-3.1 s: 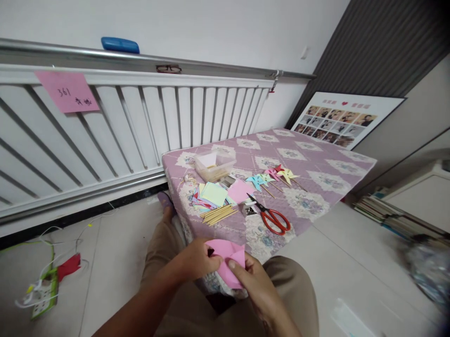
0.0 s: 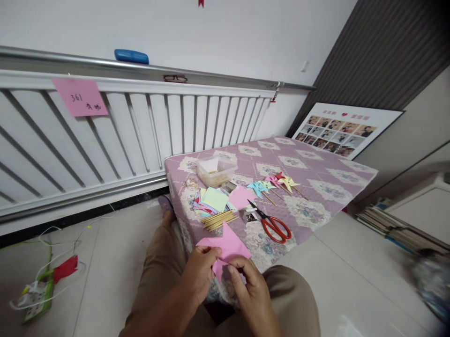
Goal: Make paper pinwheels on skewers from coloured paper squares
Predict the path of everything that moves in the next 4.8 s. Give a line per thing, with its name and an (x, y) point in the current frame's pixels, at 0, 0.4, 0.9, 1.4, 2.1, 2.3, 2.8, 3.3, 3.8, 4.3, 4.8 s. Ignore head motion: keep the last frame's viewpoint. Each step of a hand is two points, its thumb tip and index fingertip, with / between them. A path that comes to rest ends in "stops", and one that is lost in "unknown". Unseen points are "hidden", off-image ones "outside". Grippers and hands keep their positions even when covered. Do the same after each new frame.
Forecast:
pink paper pinwheel: (223, 250) (224, 250) (225, 252) (225, 253) (219, 257) (219, 261) (225, 262) (224, 257) stops
left hand: (223, 250)/(222, 251) (226, 251)/(223, 250) (225, 252)/(225, 256) (224, 254)/(223, 253) (217, 256)/(217, 259) (217, 260)/(214, 264) (219, 260)/(213, 266) (218, 258)/(215, 264) (218, 256)/(213, 262) (219, 254)/(212, 261) (221, 258)/(218, 263)
right hand: (230, 265)/(227, 271) (233, 259)/(233, 271) (231, 257)/(232, 270) (231, 258)/(231, 272) (245, 276)/(232, 262) (239, 275)/(230, 274) (231, 266)/(230, 277) (229, 258)/(231, 270) (228, 254)/(229, 264) (230, 253)/(233, 233) (227, 255)/(232, 223)

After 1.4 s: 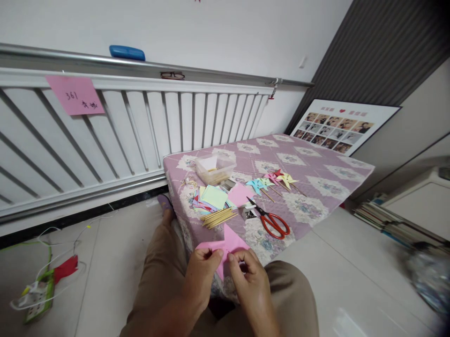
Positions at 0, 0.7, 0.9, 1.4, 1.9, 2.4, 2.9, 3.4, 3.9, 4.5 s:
pink paper pinwheel: (225, 249) (219, 254) (219, 257) (224, 258) (224, 253) (222, 251) (223, 249) (225, 252) (224, 253) (230, 250)
left hand: (224, 250)/(222, 250) (217, 252)/(217, 255) (217, 257)/(214, 260) (219, 257)/(213, 262) (218, 254)/(215, 260) (218, 253)/(213, 259) (218, 251)/(212, 258) (221, 255)/(218, 259) (224, 254)/(224, 257) (228, 251)/(229, 253)
right hand: (231, 254)/(231, 268) (244, 272)/(232, 259) (239, 270)/(230, 270) (230, 262)/(230, 272) (229, 254)/(231, 266) (228, 250)/(229, 260) (230, 250)/(232, 230) (227, 251)/(232, 220) (228, 252)/(231, 222) (232, 251)/(233, 226)

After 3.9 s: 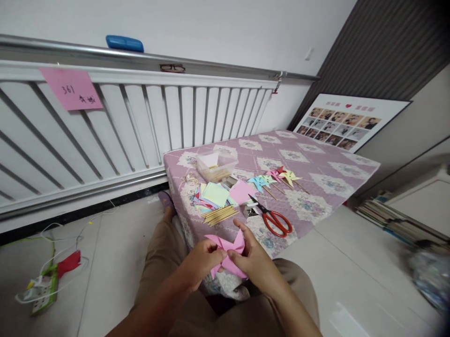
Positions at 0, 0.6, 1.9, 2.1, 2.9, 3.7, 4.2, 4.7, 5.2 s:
pink paper pinwheel: (226, 252) (232, 249) (233, 227) stops
left hand: (226, 253)/(226, 256) (230, 250)/(231, 252) (231, 228)/(227, 231) stops
right hand: (230, 251)/(233, 220) (234, 249)/(235, 224) (250, 212)/(251, 208) (250, 212)/(251, 208) (250, 213)/(252, 209) (251, 212)/(253, 214) (255, 231)/(251, 234) (250, 233)/(247, 233) (248, 232)/(246, 231)

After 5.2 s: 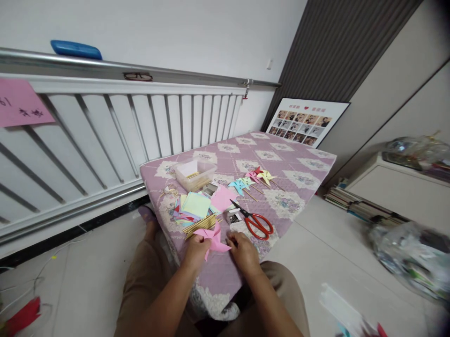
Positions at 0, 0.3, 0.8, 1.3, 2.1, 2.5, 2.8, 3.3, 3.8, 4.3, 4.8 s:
pink paper pinwheel: (213, 240) (212, 240) (212, 240) (213, 240) (219, 250) (219, 252) (219, 253) (219, 254) (219, 255) stops
small metal pin: hidden hidden (236, 236) (230, 245) hidden hidden hidden hidden hidden hidden hidden
left hand: (211, 240)/(207, 245) (211, 241)/(207, 246) (210, 240)/(207, 246) (210, 241)/(210, 245) (216, 251)/(215, 258) (216, 253)/(217, 259) (216, 254)/(218, 260) (216, 254)/(218, 261) (216, 257)/(218, 263) (215, 257)/(217, 262) (214, 258)/(216, 257)
right hand: (230, 240)/(228, 239) (228, 240)/(227, 243) (236, 231)/(237, 237) (228, 241)/(230, 248) (223, 256)/(220, 261) (224, 257)/(221, 263) (222, 259)/(221, 263) (225, 258)/(222, 264) (223, 260)/(221, 267) (221, 259)/(228, 259) (221, 262)/(218, 260)

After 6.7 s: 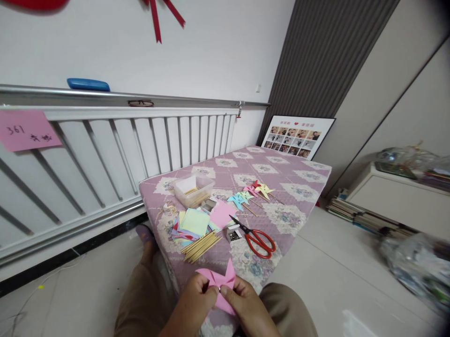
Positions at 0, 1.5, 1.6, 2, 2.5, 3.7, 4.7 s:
pink paper pinwheel: (220, 286) hidden (159, 298) (159, 291) (171, 290) (170, 317) (166, 317)
small metal pin: (219, 288) hidden (159, 298) (159, 292) hidden hidden hidden
wooden skewer: hidden hidden hidden (195, 260) (196, 291) outside outside
right hand: (219, 285)/(215, 289) (202, 252)/(199, 254) (200, 252)/(200, 255) (201, 262)/(199, 266) (191, 286)/(196, 297) (175, 314)/(182, 330) (173, 319)/(178, 335)

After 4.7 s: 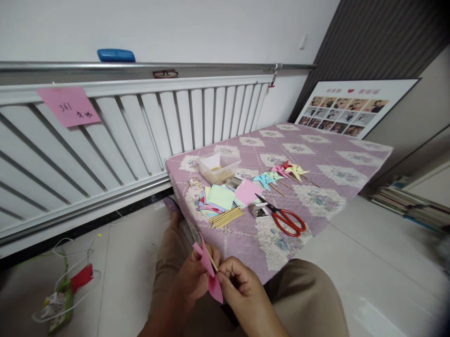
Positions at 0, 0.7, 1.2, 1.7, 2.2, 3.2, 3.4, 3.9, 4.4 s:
pink paper pinwheel: (209, 269) (206, 266) (204, 266) (204, 265) (203, 265) (204, 264) (206, 265) (207, 265) (215, 252)
wooden skewer: (226, 288) (226, 290) (221, 283) (219, 280) (218, 278) (216, 272) (215, 270) (216, 272) hidden
left hand: (208, 264)/(206, 268) (205, 263)/(204, 266) (204, 262)/(203, 263) (204, 259)/(203, 264) (202, 260)/(203, 264) (205, 259)/(202, 259) (206, 258)/(203, 262) (206, 258)/(205, 265) (214, 249)/(212, 243)

